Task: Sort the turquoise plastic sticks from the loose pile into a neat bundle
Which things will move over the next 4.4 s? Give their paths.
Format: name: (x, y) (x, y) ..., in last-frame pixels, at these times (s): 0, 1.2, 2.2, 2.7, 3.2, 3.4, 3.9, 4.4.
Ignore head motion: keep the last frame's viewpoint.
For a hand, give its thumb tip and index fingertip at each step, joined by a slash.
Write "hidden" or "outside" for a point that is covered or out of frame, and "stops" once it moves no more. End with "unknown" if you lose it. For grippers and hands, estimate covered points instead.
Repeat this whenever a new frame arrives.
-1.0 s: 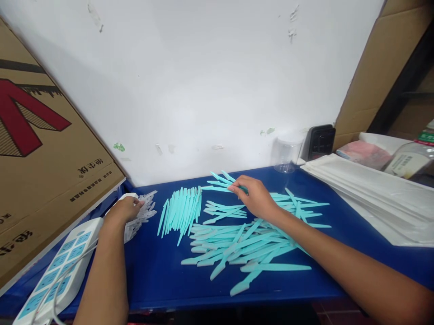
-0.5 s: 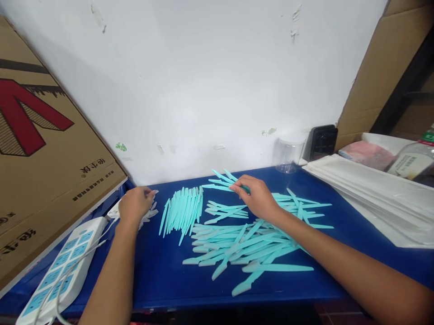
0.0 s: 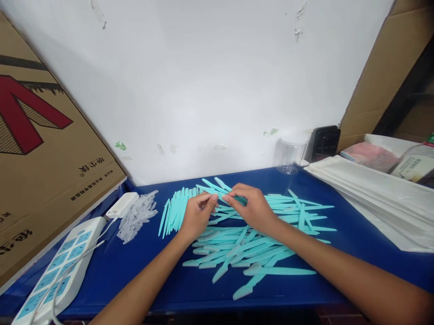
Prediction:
bunch of turquoise plastic sticks: (225, 191) (230, 184) (231, 186) (221, 202) (216, 201) (217, 201) (220, 196) (227, 189)
left hand: (218, 196)/(219, 209) (186, 196)/(176, 206) (190, 197)/(181, 202) (215, 201)/(217, 194) (213, 199)/(213, 197) (212, 198)/(212, 196) (210, 192)/(211, 197) (157, 189)/(155, 197)
right hand: (226, 196)/(227, 204) (232, 188)/(231, 196) (231, 189)/(229, 197) (226, 199)/(232, 211) (223, 203)/(223, 205) (223, 201)/(225, 213) (225, 200)/(231, 211) (231, 194)/(229, 202)

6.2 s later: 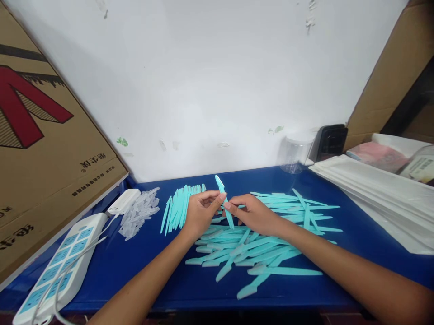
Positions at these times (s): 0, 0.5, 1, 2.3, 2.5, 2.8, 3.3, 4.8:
bunch of turquoise plastic sticks: (225, 201) (179, 191) (163, 214) hidden hidden hidden hidden hidden
bunch of turquoise plastic sticks: (223, 212) (223, 212) (223, 212) (231, 208) (231, 206) (229, 204) (225, 204) (223, 206)
left hand: (226, 196)/(227, 198) (184, 193)/(178, 197) (174, 208)/(164, 207) (205, 192)/(206, 195) (213, 195)/(208, 208) (214, 194)/(206, 206) (210, 190)/(211, 201) (210, 187)/(203, 207)
right hand: (223, 206)/(235, 219) (228, 200)/(232, 212) (230, 199)/(233, 210) (237, 205)/(243, 207) (235, 202)/(241, 204) (230, 202)/(238, 206) (228, 206)/(237, 220) (225, 207)/(233, 225)

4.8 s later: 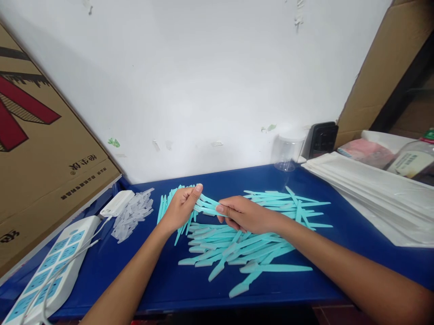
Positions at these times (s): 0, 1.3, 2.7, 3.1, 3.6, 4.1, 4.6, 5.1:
bunch of turquoise plastic sticks: (212, 207) (226, 187) (217, 202) (210, 197) (211, 200) (198, 195) (186, 184) (174, 178)
right hand: (216, 207)/(224, 225) (228, 189)/(231, 202) (215, 204)/(218, 224) (216, 204)/(220, 214) (216, 203)/(212, 217) (212, 207)/(209, 215) (217, 214)/(214, 217) (198, 275)/(199, 281)

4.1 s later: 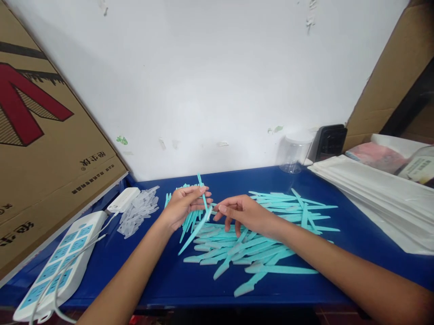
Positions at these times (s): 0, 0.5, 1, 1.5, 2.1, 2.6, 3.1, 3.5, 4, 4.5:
bunch of turquoise plastic sticks: (203, 194) (192, 183) (180, 176) (161, 188) (159, 207) (160, 214) hidden hidden hidden hidden
pair of turquoise plastic sticks: (227, 214) (227, 214) (227, 214) (227, 214) (227, 214) (227, 214) (227, 211) (226, 204) (223, 193) (223, 190)
left hand: (203, 188)/(207, 188) (196, 181)/(195, 180) (187, 180)/(187, 176) (169, 186)/(165, 182) (164, 202)/(160, 207) (169, 193)/(162, 201) (210, 193)/(208, 196) (219, 204)/(219, 205) (213, 188)/(215, 192) (211, 187)/(211, 192)
right hand: (219, 206)/(215, 214) (223, 213)/(220, 216) (205, 273)/(205, 278) (245, 237)/(238, 234) (252, 224)/(247, 222) (246, 215)/(245, 218) (231, 213)/(237, 213) (232, 204)/(237, 205) (228, 195)/(227, 199) (228, 192)/(228, 198)

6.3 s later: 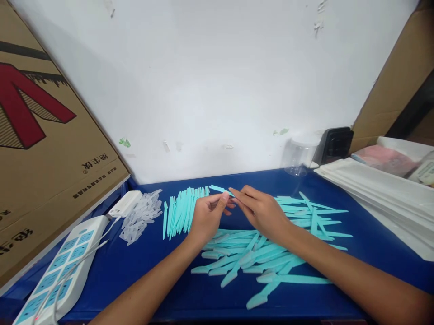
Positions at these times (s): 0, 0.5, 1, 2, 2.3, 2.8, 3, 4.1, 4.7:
pair of turquoise plastic sticks: (228, 192) (203, 190) (163, 220) (168, 218) (168, 218) hidden hidden hidden hidden
turquoise plastic stick: hidden hidden hidden hidden hidden (240, 223) (241, 206) (237, 201) (236, 203)
turquoise plastic stick: hidden hidden hidden hidden hidden (234, 229) (234, 210) (238, 208) (237, 230)
left hand: (230, 194)/(238, 199) (205, 185)/(204, 188) (177, 214)/(164, 211) (172, 202)/(162, 213) (172, 194)/(163, 204) (190, 187)/(185, 192) (213, 195)/(208, 205) (222, 202)/(219, 204) (223, 201)/(219, 203)
right hand: (239, 201)/(228, 191) (231, 212)/(223, 189) (241, 198)/(234, 197) (244, 195)/(241, 197) (239, 240)/(236, 226) (239, 231)/(248, 230) (236, 213)/(246, 215) (236, 204)/(233, 208) (236, 205)/(238, 213)

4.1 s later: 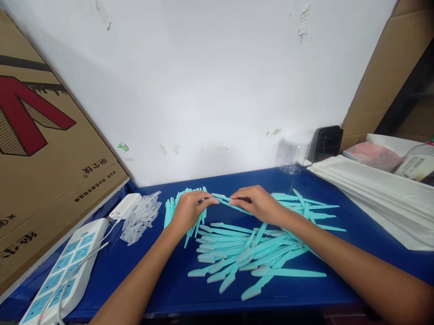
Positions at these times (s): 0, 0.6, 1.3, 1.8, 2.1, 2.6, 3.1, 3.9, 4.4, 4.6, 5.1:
turquoise plastic stick: (233, 206) (232, 227) (237, 229) (236, 226) (236, 225) (232, 211) (231, 205) (228, 201) (230, 200) stops
left hand: (218, 201)/(216, 203) (218, 200)/(215, 202) (223, 228)/(218, 223) (224, 225)/(220, 219) (223, 222)/(220, 220) (220, 207)/(222, 197) (215, 199)/(220, 196) (217, 201)/(220, 199) (217, 198)/(221, 198) (216, 196)/(219, 200) (216, 195)/(218, 198)
right hand: (230, 203)/(228, 206) (231, 203)/(233, 211) (232, 206)/(236, 213) (233, 205)/(236, 212) (234, 205)/(237, 212) (233, 205)/(242, 215) (231, 201)/(230, 211) (231, 203)/(224, 200) (233, 203)/(231, 203) (234, 201)/(237, 207) (235, 197)/(232, 201)

